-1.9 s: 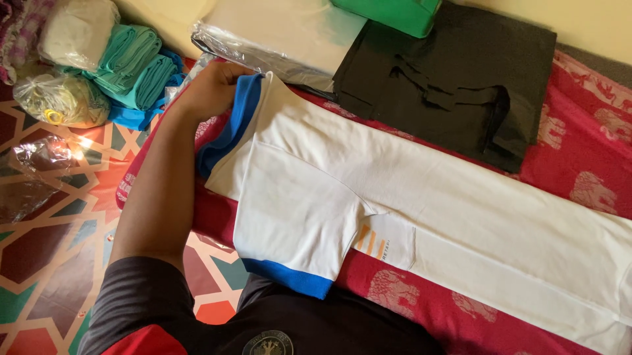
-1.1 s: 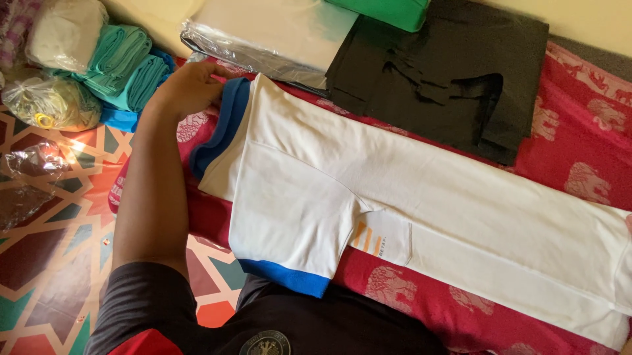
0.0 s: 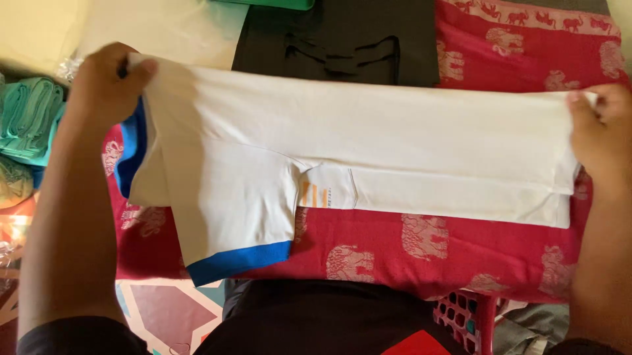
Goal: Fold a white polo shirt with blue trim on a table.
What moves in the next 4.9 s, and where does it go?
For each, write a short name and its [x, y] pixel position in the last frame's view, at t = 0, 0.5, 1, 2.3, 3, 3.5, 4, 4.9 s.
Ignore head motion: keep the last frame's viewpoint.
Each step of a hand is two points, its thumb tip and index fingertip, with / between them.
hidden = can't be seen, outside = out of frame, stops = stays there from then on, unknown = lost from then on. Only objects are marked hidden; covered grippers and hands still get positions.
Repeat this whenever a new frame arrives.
white polo shirt with blue trim: [346, 153] [335, 142] [329, 145] [350, 141] [355, 148] [327, 152] [330, 152] [324, 153]
left hand: [149, 64]/[134, 78] [285, 128]/[279, 96] [242, 142]/[222, 103] [159, 134]/[169, 137] [260, 122]/[238, 94] [246, 132]/[226, 100] [244, 131]/[225, 99] [308, 120]/[315, 117]
right hand: [574, 94]/[581, 94] [382, 145]/[392, 104] [515, 133]/[550, 109] [271, 130]/[265, 119] [266, 123]/[270, 94] [427, 128]/[447, 95] [528, 139]/[563, 138] [533, 134]/[571, 105]

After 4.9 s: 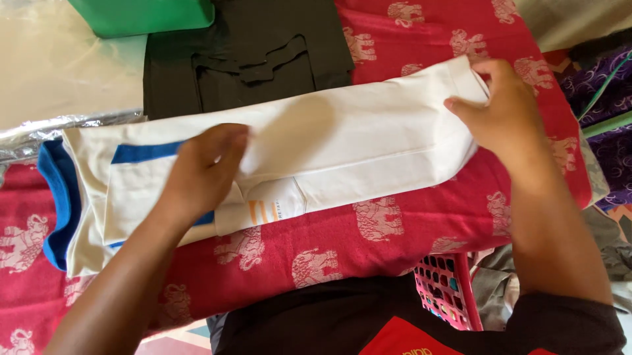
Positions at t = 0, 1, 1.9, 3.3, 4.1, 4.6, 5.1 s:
white polo shirt with blue trim: [272, 166] [247, 169] [230, 171] [237, 170] [238, 169] [242, 166] [204, 176]
left hand: [241, 138]/[249, 134] [360, 133]/[334, 132] [290, 129]/[291, 117] [353, 164]/[331, 119] [333, 163]/[338, 126] [342, 163]/[346, 152] [308, 129]/[309, 128]
right hand: [452, 102]/[476, 70] [302, 229]/[309, 207] [337, 182]/[347, 187] [334, 140]/[326, 101] [377, 112]/[393, 101] [375, 122]/[380, 113] [348, 136]/[321, 115]

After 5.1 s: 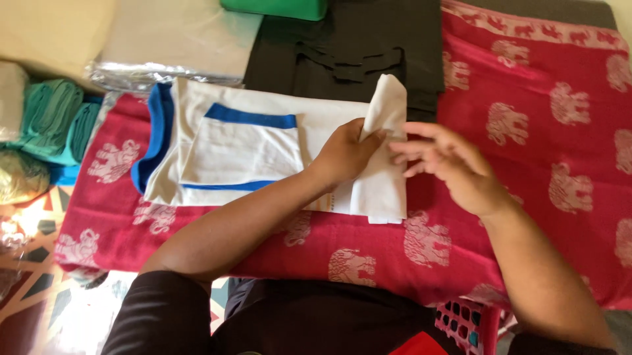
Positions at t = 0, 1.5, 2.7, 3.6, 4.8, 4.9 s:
white polo shirt with blue trim: [276, 150] [220, 130] [368, 162] [371, 156] [379, 151] [379, 150]
left hand: [385, 134]/[384, 134] [166, 114]/[158, 131] [366, 146]/[373, 114] [325, 110]/[331, 89] [306, 175]/[317, 127] [314, 168]/[316, 141]
right hand: [429, 150]/[404, 124] [272, 131]/[291, 124] [373, 139]/[376, 110] [312, 206]/[308, 170] [344, 159]/[333, 136] [339, 166]/[328, 138]

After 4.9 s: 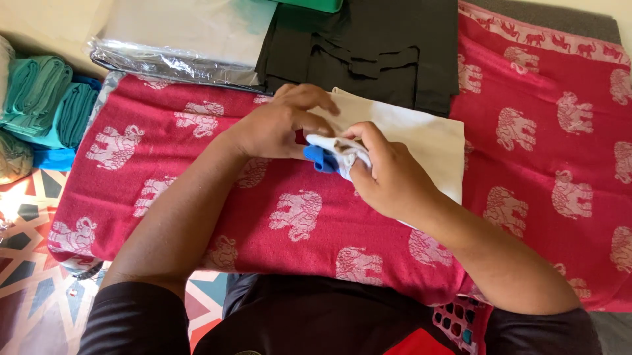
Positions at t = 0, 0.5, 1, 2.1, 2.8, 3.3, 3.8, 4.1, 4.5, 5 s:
white polo shirt with blue trim: [395, 153] [391, 151] [400, 155] [416, 194] [369, 178] [371, 178] [372, 179] stops
left hand: [326, 168]/[330, 140] [341, 174]/[322, 149] [332, 127]/[342, 97] [363, 139]/[328, 70] [381, 142]/[379, 120] [389, 168]/[389, 139] [394, 221]/[413, 173] [400, 228]/[417, 180] [397, 243]/[421, 192] [383, 271]/[428, 239]
right hand: [355, 167]/[345, 138] [328, 169]/[331, 148] [402, 137]/[399, 118] [551, 128]/[553, 84] [415, 137]/[418, 118] [408, 164]/[405, 161] [441, 127]/[444, 120] [430, 128]/[434, 121] [428, 128]/[439, 116] [433, 132]/[441, 105]

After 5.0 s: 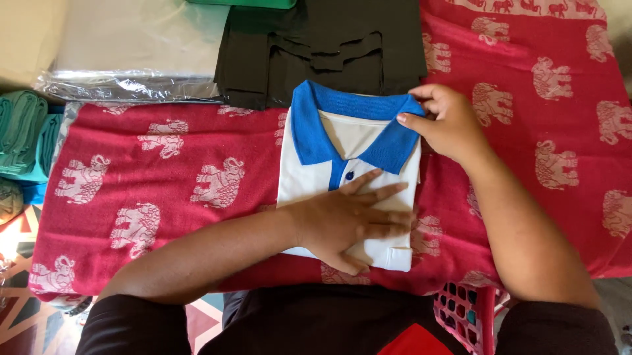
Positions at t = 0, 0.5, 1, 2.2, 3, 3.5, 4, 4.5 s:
white polo shirt with blue trim: [350, 177] [349, 178] [349, 181] [341, 163] [340, 167] [339, 170] [355, 166] [523, 55]
left hand: [366, 270]/[407, 231] [377, 265]/[401, 244] [292, 137]/[286, 133] [324, 151]/[319, 136] [286, 142]/[263, 158] [304, 150]/[296, 159] [326, 154]/[307, 154] [484, 36]/[470, 35]
right hand: [401, 120]/[406, 91] [405, 123]/[418, 97] [407, 149]/[425, 135] [395, 147]/[401, 150] [384, 153]/[407, 148] [374, 151]/[385, 151] [389, 152]/[402, 112] [569, 31]/outside

